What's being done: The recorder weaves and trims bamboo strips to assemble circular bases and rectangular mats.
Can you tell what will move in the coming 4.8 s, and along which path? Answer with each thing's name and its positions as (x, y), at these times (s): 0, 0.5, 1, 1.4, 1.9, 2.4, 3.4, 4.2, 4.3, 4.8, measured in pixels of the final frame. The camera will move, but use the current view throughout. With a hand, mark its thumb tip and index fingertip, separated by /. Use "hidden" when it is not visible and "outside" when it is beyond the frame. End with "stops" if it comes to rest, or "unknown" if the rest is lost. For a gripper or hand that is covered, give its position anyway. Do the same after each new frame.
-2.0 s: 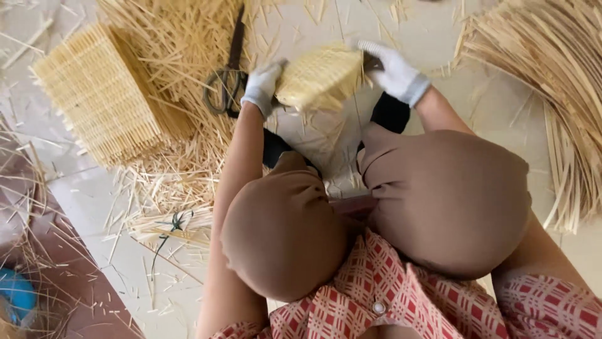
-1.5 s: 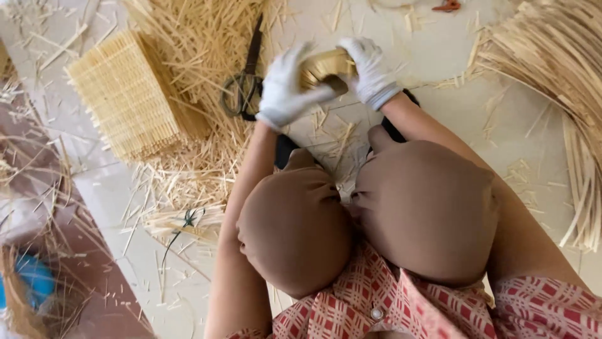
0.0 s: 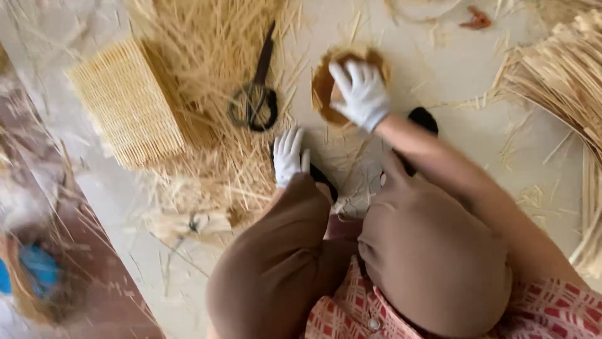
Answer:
round wooden template with block and woven bamboo: (348, 85) (359, 81) (358, 59) (353, 55) (353, 55) (353, 55) (324, 74) (319, 68) (324, 68) (331, 69)
large black-handled scissors: (259, 87) (259, 87) (259, 87) (259, 87) (250, 119) (244, 103) (271, 118) (281, 121) (281, 121) (290, 125)
left hand: (307, 151)/(300, 129) (302, 151)/(299, 131) (298, 145)/(297, 127) (243, 130)/(229, 119) (257, 156)/(258, 152) (243, 146)/(237, 144) (271, 143)/(265, 143) (279, 135)/(273, 137) (278, 137)/(270, 139) (287, 140)/(279, 133)
right hand: (334, 101)/(339, 56) (342, 100)/(345, 50) (337, 75)/(338, 31) (394, 133)/(394, 111) (483, 191)/(478, 170) (388, 114)/(367, 105) (331, 80)/(317, 55) (322, 86)/(311, 51) (321, 85)/(313, 27) (330, 84)/(325, 50)

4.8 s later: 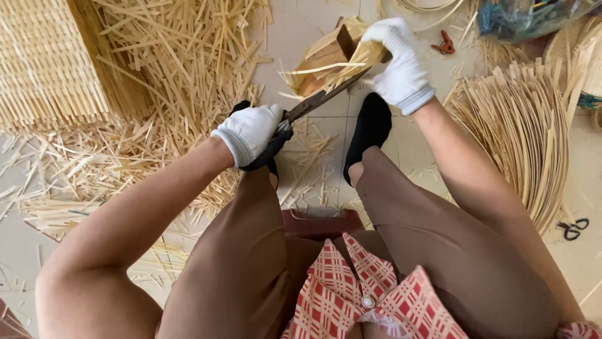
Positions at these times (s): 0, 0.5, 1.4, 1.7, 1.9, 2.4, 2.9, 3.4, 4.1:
round wooden template with block and woven bamboo: (337, 58) (344, 53) (338, 61) (348, 53) (342, 57) (335, 65) (343, 54) (342, 51) (350, 49)
large black-handled scissors: (294, 114) (286, 103) (298, 106) (291, 113) (300, 104) (297, 108) (289, 114) stops
left hand: (286, 132)/(271, 119) (263, 127)/(257, 102) (285, 128)/(274, 107) (285, 132)/(270, 124) (289, 125)/(280, 104) (279, 129)/(267, 111) (273, 139)/(261, 123) (276, 131)/(264, 119) (277, 131)/(265, 129)
right hand: (347, 77)/(364, 38) (353, 73)/(383, 16) (337, 80)/(356, 47) (350, 85)/(378, 24) (333, 89)/(379, 16) (372, 38)/(376, 42) (365, 72)/(371, 36) (357, 71)/(368, 18) (355, 77)/(382, 8)

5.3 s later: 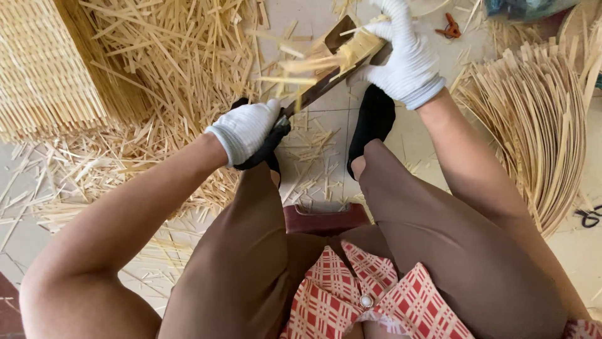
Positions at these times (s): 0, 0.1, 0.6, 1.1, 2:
round wooden template with block and woven bamboo: (346, 51) (349, 50) (343, 57) (339, 64) (343, 55)
right hand: (354, 70)/(377, 9) (353, 74)/(377, 10) (344, 85)/(366, 27) (346, 76)/(365, 48) (351, 73)/(373, 24)

